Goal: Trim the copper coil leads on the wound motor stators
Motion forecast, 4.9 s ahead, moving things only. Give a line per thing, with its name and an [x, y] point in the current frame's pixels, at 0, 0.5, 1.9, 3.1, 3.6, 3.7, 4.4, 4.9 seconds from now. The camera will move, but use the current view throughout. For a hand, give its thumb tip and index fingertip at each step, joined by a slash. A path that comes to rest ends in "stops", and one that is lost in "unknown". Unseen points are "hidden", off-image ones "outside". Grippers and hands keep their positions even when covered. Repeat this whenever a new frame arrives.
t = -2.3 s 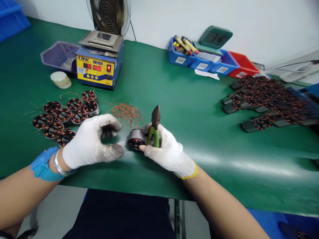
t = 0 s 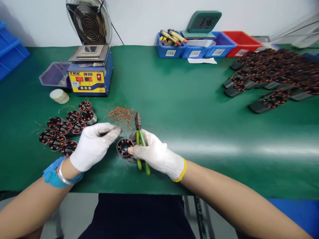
green-handled cutting pliers: [140, 138] [141, 141] [150, 140] [143, 134] [128, 162] [137, 155] [204, 118] [210, 128]
copper-wound motor stator: [125, 148] [123, 148] [123, 150] [122, 152] [123, 152] [131, 146] [225, 104] [225, 104]
copper-wound motor stator: [79, 127] [79, 127] [79, 127] [79, 127] [86, 117] [84, 120] [84, 127] [126, 147]
left hand: [119, 128]/[118, 131] [129, 153]/[129, 148] [130, 138]/[136, 124] [129, 140]/[135, 122] [93, 121]/[88, 113] [91, 124]/[82, 118] [87, 133]/[81, 134] [128, 156]/[123, 144]
right hand: [126, 150]/[133, 141] [130, 150]/[134, 143] [161, 149]/[149, 134] [155, 130]/[151, 126] [135, 160]/[132, 155] [143, 151]/[141, 145] [197, 120]/[203, 116] [138, 167]/[135, 144]

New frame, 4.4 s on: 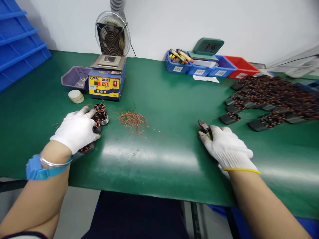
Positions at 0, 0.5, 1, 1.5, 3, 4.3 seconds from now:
green-handled cutting pliers: [207, 131] [214, 140] stops
copper-wound motor stator: [95, 126] [132, 150] [138, 150] [135, 147] [134, 150] [132, 150]
left hand: [100, 132]/[93, 132] [137, 157]/[133, 146] [137, 157]/[140, 126] [138, 153]/[140, 124] [135, 144]/[132, 116] [139, 156]/[135, 147]
right hand: [201, 131]/[207, 129] [147, 169]/[143, 148] [146, 172]/[149, 154] [156, 144]/[158, 150] [144, 142]/[141, 141] [149, 149]/[140, 144]

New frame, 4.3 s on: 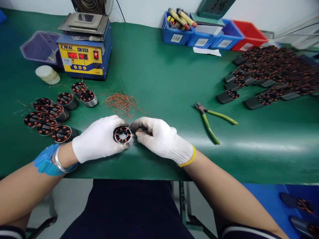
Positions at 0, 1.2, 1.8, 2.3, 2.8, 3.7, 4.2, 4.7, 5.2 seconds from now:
copper-wound motor stator: [123, 135] [119, 133] [122, 134] [125, 134] [123, 131] [126, 126] [125, 128] [111, 115] [104, 116]
left hand: [129, 141]/[124, 132] [126, 143]/[119, 127] [124, 135]/[127, 134] [126, 136]/[126, 135] [114, 119]/[117, 105] [125, 132]/[125, 123] [131, 143]/[130, 120] [117, 122]/[110, 102] [116, 121]/[102, 101]
right hand: [139, 133]/[129, 129] [130, 141]/[130, 135] [150, 135]/[146, 135] [123, 139]/[129, 143] [133, 133]/[133, 138] [136, 133]/[138, 138] [136, 133]/[139, 138] [124, 144]/[119, 141] [103, 171]/[97, 146]

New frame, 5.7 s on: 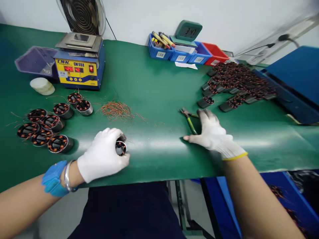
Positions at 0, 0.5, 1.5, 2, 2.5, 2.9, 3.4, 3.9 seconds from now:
green-handled cutting pliers: [191, 119] [194, 126] [162, 103] [151, 155] [147, 148] [143, 128] [146, 121] [140, 122]
copper-wound motor stator: [120, 147] [120, 145] [119, 146] [119, 148] [119, 146] [122, 148] [131, 135] [128, 135]
left hand: [124, 150]/[123, 143] [126, 138]/[123, 145] [124, 140]/[125, 141] [125, 135]/[126, 139] [127, 137]/[125, 139] [123, 151]/[124, 142] [113, 141]/[106, 144] [120, 140]/[113, 143]
right hand: [182, 135]/[195, 111] [196, 140]/[199, 123] [147, 111]/[151, 97] [148, 174]/[143, 160] [145, 163]/[139, 154] [130, 139]/[132, 132] [133, 138]/[134, 126] [131, 140]/[132, 127]

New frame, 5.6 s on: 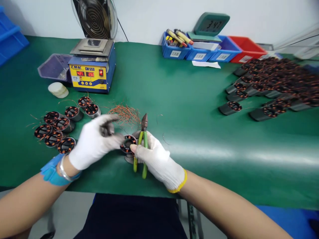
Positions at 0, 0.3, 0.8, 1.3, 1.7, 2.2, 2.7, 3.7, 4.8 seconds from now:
green-handled cutting pliers: [143, 141] [144, 140] [145, 139] [160, 138] [149, 143] [145, 142] [148, 134] [132, 165] [205, 130]
copper-wound motor stator: [129, 145] [129, 142] [130, 140] [123, 152] [126, 152] [128, 152] [127, 152] [126, 152] [248, 106]
left hand: [121, 126]/[119, 125] [106, 120]/[109, 123] [130, 141]/[126, 131] [123, 148]/[127, 125] [122, 144]/[127, 121] [122, 141]/[128, 121] [122, 142]/[129, 121] [96, 119]/[96, 99] unknown
right hand: [129, 145]/[136, 138] [130, 142]/[137, 137] [133, 140]/[139, 136] [159, 155]/[149, 134] [159, 153]/[144, 135] [154, 150]/[139, 132] [153, 139]/[140, 126] [137, 161]/[126, 148] [197, 132]/[205, 124]

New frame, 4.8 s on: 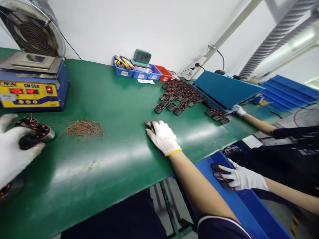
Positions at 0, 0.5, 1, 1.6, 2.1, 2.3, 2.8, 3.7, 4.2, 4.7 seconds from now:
copper-wound motor stator: [44, 133] [44, 136] [88, 166] [91, 164] [89, 163] [90, 159] [89, 161] [83, 160] stops
right hand: [148, 130]/[152, 124] [107, 153]/[115, 127] [97, 140]/[98, 122] [107, 172]/[105, 157] [104, 148]/[104, 149] [99, 147]/[100, 147] [90, 152]/[92, 145] [90, 151]/[96, 154] [99, 156]/[100, 146] [97, 160]/[96, 159]

